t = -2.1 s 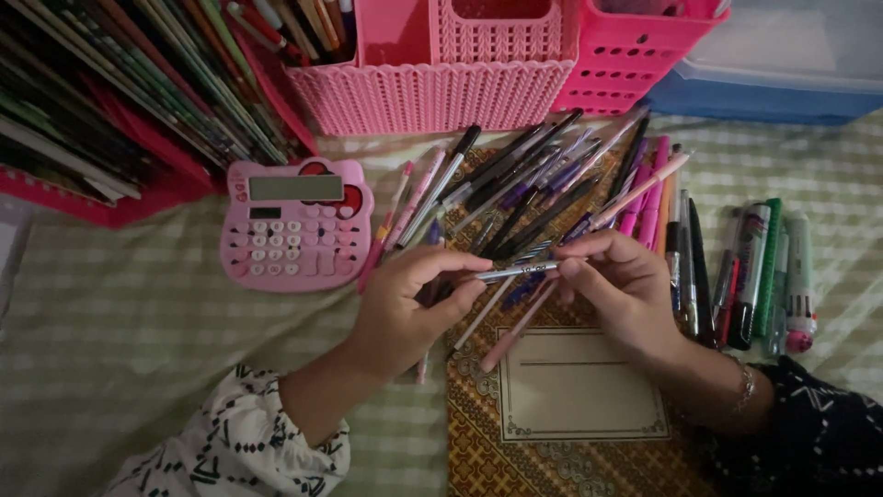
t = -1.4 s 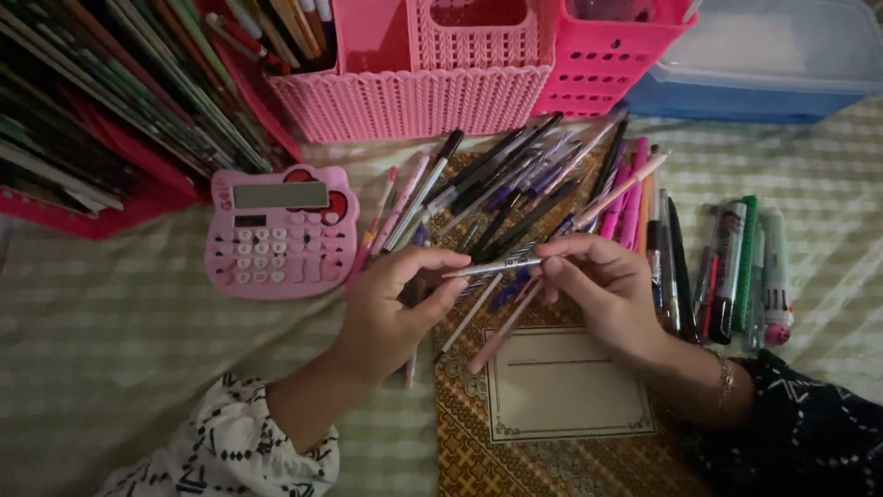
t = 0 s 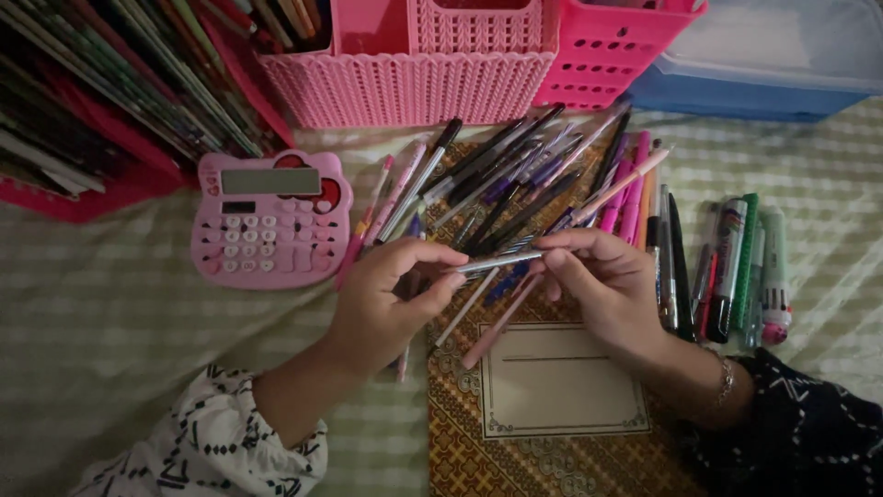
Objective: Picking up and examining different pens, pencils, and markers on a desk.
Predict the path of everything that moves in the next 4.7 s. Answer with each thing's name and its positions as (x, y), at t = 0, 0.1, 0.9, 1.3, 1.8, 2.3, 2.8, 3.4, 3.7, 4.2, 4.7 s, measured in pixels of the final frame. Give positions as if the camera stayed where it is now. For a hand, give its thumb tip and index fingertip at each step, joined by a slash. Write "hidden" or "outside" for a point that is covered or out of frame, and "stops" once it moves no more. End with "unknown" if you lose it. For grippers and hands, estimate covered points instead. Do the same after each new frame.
short silver-white pencil: (497, 261) (497, 260) (495, 263) (492, 266) (484, 276) (469, 284) (469, 287) (473, 285) (484, 273) (532, 270) (542, 277)
left hand: (456, 282)/(458, 262) (456, 280)/(456, 260) (457, 285)/(455, 262) (456, 286)/(452, 267) (456, 287)/(455, 266) (458, 297)/(462, 255) (456, 296)/(442, 273) (451, 290)/(436, 257) (454, 285)/(451, 264) (489, 304)/(477, 281) (490, 309)/(494, 292)
right hand: (558, 257)/(545, 243) (558, 259)/(544, 242) (556, 259)/(548, 246) (555, 261)/(546, 251) (536, 285)/(528, 267) (507, 312)/(495, 295) (500, 321)/(490, 304) (507, 318)/(495, 299) (536, 286)/(525, 267) (571, 265)/(605, 217) (569, 271)/(605, 241)

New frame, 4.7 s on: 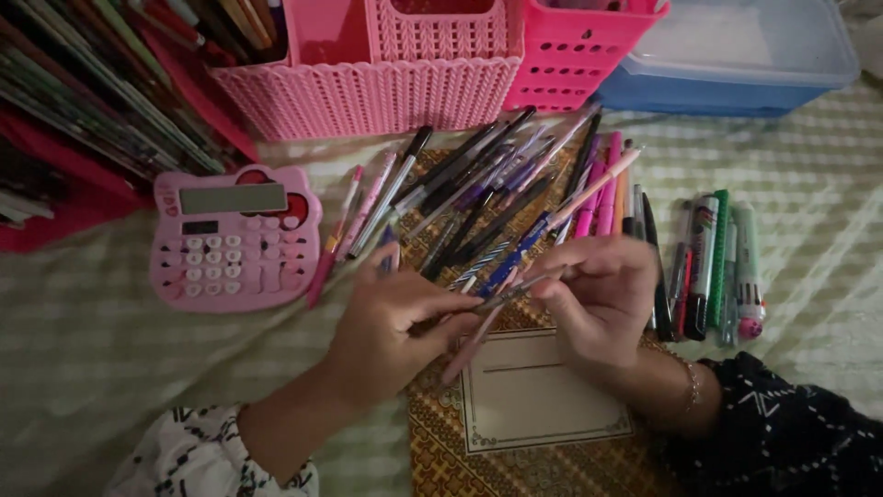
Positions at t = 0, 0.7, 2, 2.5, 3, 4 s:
short silver-white pencil: (519, 290) (509, 297) (253, 9) hidden hidden hidden
pale pink pen: (595, 188) (595, 188) (595, 188) (595, 188) (595, 188) (617, 184)
left hand: (467, 325)/(471, 307) (473, 335)/(476, 313) (445, 350)/(438, 325) (448, 349)/(423, 331) (382, 273)/(397, 249) (282, 285)/(345, 269)
right hand: (546, 284)/(581, 252) (538, 283)/(570, 257) outside unknown

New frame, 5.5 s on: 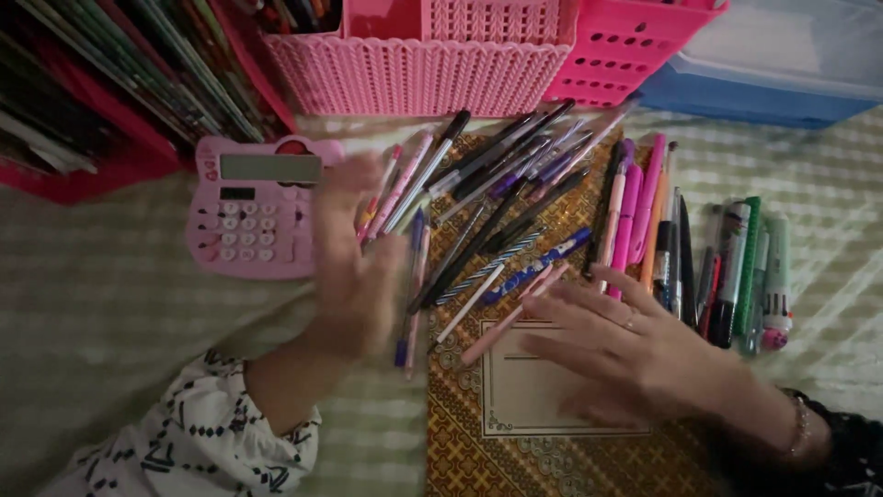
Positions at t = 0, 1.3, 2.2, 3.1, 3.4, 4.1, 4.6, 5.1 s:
red and black pencil: (709, 295) (709, 295) (751, 249) (493, 303) (474, 265) (470, 269) (477, 290) (495, 308)
left hand: (402, 237)/(378, 175) (507, 335)/(512, 260) (511, 334)/(518, 261) (480, 289)/(492, 275) (444, 265)/(457, 246) (457, 276)/(472, 261) (473, 290)/(496, 289) (485, 316)/(504, 300)
right hand: (567, 388)/(532, 334) (735, 290)/(745, 281) (786, 234)/(780, 237) (514, 294)/(507, 257) (528, 285)/(520, 255) (516, 303)/(511, 284) (523, 289)/(502, 250) (532, 276)/(516, 270)

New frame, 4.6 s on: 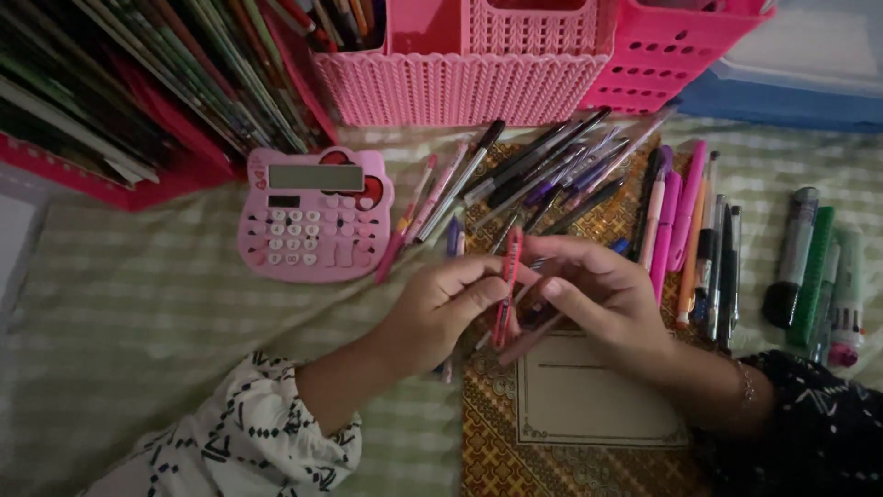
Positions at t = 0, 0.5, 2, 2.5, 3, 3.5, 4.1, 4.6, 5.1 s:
red and black pencil: (508, 287) (527, 305) (497, 274) (506, 264) (509, 262) (520, 259) (538, 268) stops
left hand: (504, 288)/(527, 287) (516, 313)/(535, 298) (500, 290)/(497, 264) (496, 283)/(498, 260) (495, 278)/(500, 254) (484, 273)/(501, 251) (501, 288)/(515, 263) (505, 295)/(519, 265) (507, 300)/(522, 267)
right hand: (555, 287)/(534, 247) (564, 274)/(548, 268) (554, 282)/(547, 267) (562, 271)/(556, 252) (570, 262)/(557, 241) (579, 258)/(565, 239) (564, 277)/(562, 249) (554, 281)/(550, 259) (556, 281)/(550, 261)

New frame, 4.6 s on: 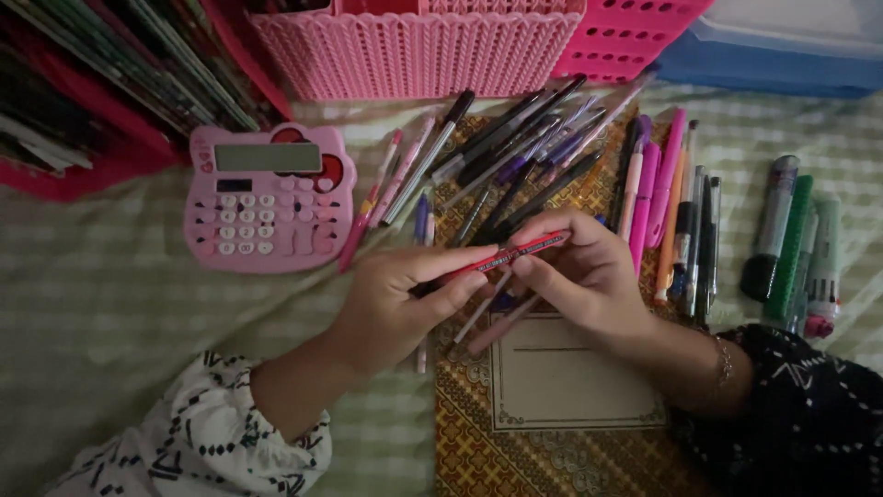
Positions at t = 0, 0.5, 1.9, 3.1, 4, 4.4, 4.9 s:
red and black pencil: (508, 255) (508, 257) (504, 258) (507, 254) (528, 236) (541, 245) (534, 239)
right hand: (529, 266)/(524, 242) (531, 266)/(524, 245) (529, 267)/(521, 247) (535, 257)/(524, 240) (547, 248)/(545, 222) (537, 261)/(556, 227) (559, 235)/(546, 223)

